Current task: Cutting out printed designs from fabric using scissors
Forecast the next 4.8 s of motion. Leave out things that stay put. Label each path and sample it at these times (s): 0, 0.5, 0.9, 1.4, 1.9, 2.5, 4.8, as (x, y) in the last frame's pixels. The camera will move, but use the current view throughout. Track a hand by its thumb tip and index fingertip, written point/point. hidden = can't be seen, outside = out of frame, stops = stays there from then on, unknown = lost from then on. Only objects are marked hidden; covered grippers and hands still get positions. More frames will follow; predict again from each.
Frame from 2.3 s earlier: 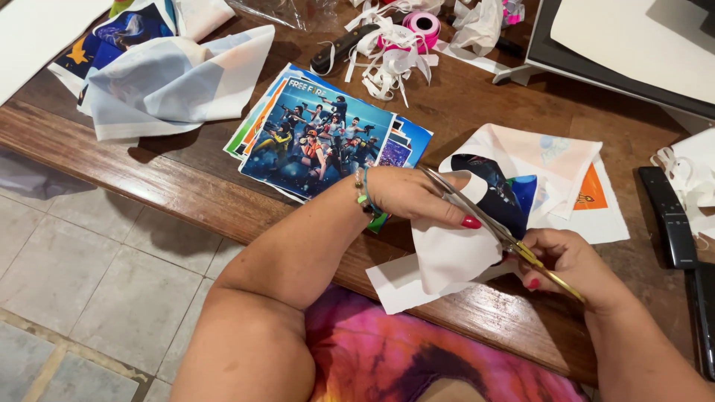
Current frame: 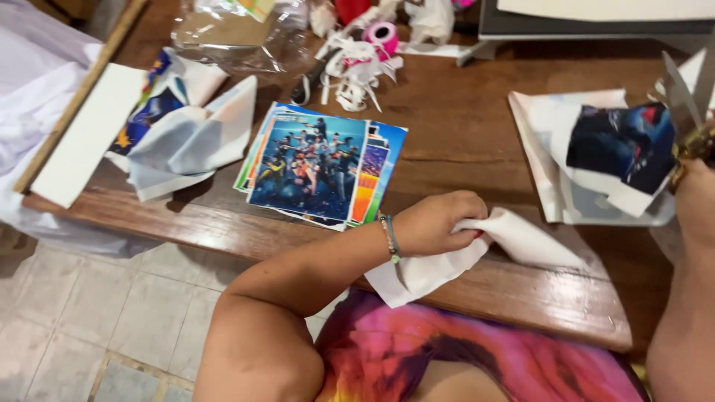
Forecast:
gold-handled scissors: hidden hidden hidden (682, 141) outside outside hidden
fabric sheet with Pokémon and Transformers prints: (598, 156) (598, 156) (598, 156) (598, 156) (625, 178) (703, 135) (487, 108)
white fabric offcut: (475, 243) (409, 186) (296, 55) (255, 80) stops
left hand: (478, 235)/(482, 222) (412, 131)/(424, 101) outside/(253, 6) (370, 67)/(353, 39) (561, 169)/(582, 151) outside (296, 90)/(285, 63)

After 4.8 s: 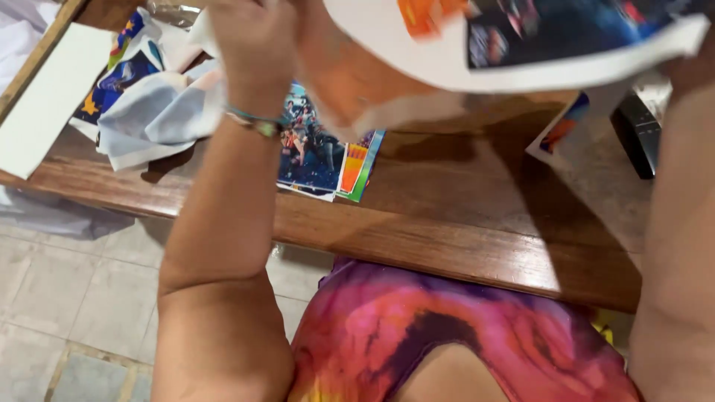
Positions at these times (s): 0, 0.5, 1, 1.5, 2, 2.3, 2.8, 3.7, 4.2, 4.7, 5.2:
gold-handled scissors: hidden hidden outside outside (631, 365) (626, 354) (625, 358) (615, 357) (616, 342) (612, 332) (613, 331)
fabric sheet with Pokémon and Transformers prints: (480, 45) (511, 120) (504, 145) (506, 140) (495, 150) stops
left hand: (291, 26)/outside (557, 240)/(579, 227) (522, 243)/(550, 197) (529, 221)/(547, 170) (521, 289)/(558, 251) (522, 291)/(559, 258) (519, 291)/(557, 262) (513, 296)/(554, 271) (506, 303)/(554, 280) stops

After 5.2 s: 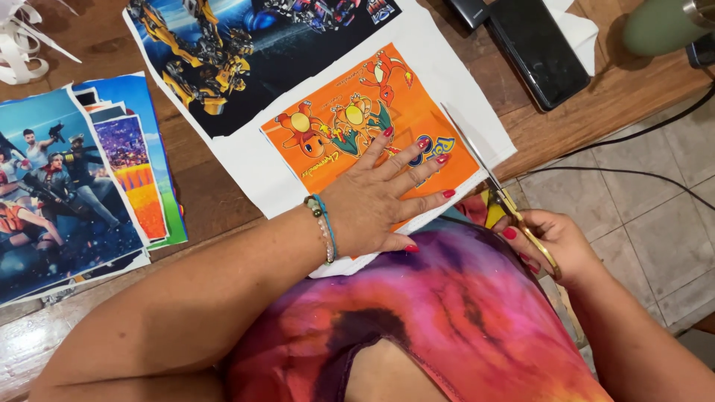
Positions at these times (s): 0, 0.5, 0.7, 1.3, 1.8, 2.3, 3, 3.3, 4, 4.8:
gold-handled scissors: (506, 201) (501, 188) (501, 187) (507, 192) (503, 198) (499, 197) (501, 198) (506, 206) stops
fabric sheet with Pokémon and Transformers prints: (318, 78) (320, 81) (321, 82) (324, 82) (323, 84) (335, 89) (336, 90) (340, 94) (350, 105) (353, 107)
left hand: (414, 248)/(447, 198) (414, 252)/(450, 203) (414, 251)/(450, 205) (420, 246)/(453, 204) (419, 213)/(422, 148) (417, 226)/(431, 167) (418, 231)/(432, 169) (420, 234)/(435, 174) (426, 249)/(442, 188) (428, 253)/(443, 192)
right hand: (505, 230)/(497, 230) (498, 217)/(492, 216) (496, 215)/(490, 212) (502, 221)/(499, 222) (498, 226)/(496, 231) (497, 228)/(492, 225) (498, 228)/(495, 229) (499, 233)/(499, 238) (495, 230)/(493, 229) (497, 233)/(495, 235)

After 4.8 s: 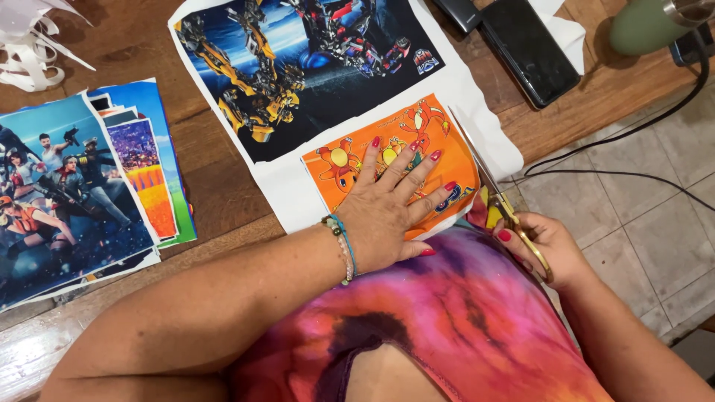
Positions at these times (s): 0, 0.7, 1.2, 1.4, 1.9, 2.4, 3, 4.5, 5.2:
gold-handled scissors: (504, 204) (495, 196) (495, 199) (497, 200) (492, 191) (494, 194) (492, 182) (486, 170) (517, 183)
fabric sheet with Pokémon and Transformers prints: (360, 114) (364, 119) (370, 113) (373, 114) (374, 121) (375, 120) (375, 122) (372, 125) (366, 116)
left hand: (435, 252)/(448, 193) (437, 255)/(451, 200) (433, 254)/(452, 200) (433, 255)/(453, 200) (433, 256)/(454, 202) (433, 255)/(455, 202) (433, 255)/(455, 205) (434, 253)/(453, 211) (356, 196)/(330, 127)
right hand: (500, 232)/(498, 235) (493, 226)/(485, 215) (491, 227)/(478, 213) (492, 226)/(486, 225) (488, 220)/(484, 215) (488, 219)/(483, 214) (488, 210)/(477, 199) (480, 194)/(471, 192) (521, 212)/(506, 208)

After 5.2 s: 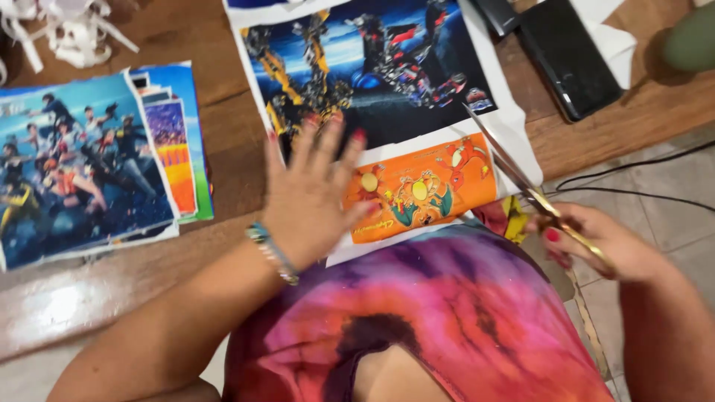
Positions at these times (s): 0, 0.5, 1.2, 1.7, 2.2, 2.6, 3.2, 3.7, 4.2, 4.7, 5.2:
gold-handled scissors: (544, 207) (555, 200) (509, 222) (508, 164) (508, 111) (473, 115) (491, 124) (488, 127) (488, 130) (446, 91) (395, 67)
fabric sheet with Pokémon and Transformers prints: (397, 132) (403, 134) (334, 135) (310, 156) (318, 149) (318, 149) (318, 149) (318, 149) (318, 149) (318, 149) (323, 127)
left hand: (378, 205)/(361, 137) (296, 168)/(289, 176) (381, 237)/(366, 181) (361, 240)/(338, 195) (354, 240)/(337, 199) (355, 243)/(337, 203) (356, 245)/(339, 204) stops
right hand: (544, 237)/(529, 230) (560, 230)/(546, 227) (527, 247)/(509, 240) unknown

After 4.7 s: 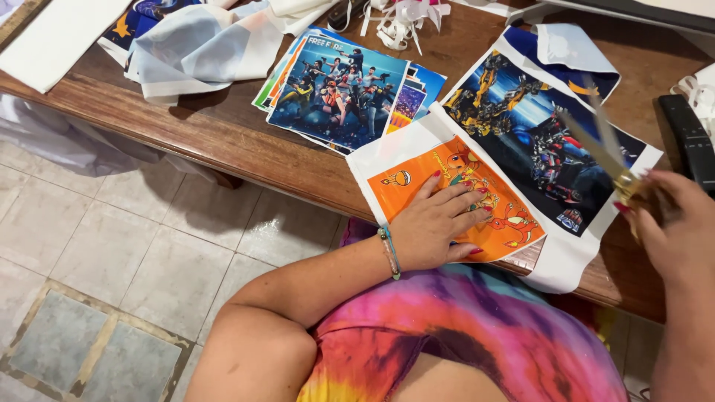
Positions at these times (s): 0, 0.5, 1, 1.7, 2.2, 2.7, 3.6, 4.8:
gold-handled scissors: (626, 184) (592, 149) (611, 184) (609, 192) (609, 192) (609, 192) (623, 186) (647, 352)
fabric sheet with Pokémon and Transformers prints: (507, 165) (509, 157) (525, 169) (525, 169) (525, 169) (525, 169) (525, 169) (526, 178)
black remote control: (688, 141) (688, 141) (688, 141) (680, 111) hidden hidden outside outside
left hand: (477, 250)/(488, 212) (479, 250)/(488, 212) (479, 248)/(495, 208) (480, 251)/(495, 211) (488, 256)/(493, 213) (486, 258)/(496, 216) (495, 255)/(514, 219) (510, 237)/(523, 226)
right hand: (642, 207)/(646, 175) (612, 172)/(611, 136) (636, 215)/(656, 181) (678, 135)/(689, 108) unknown

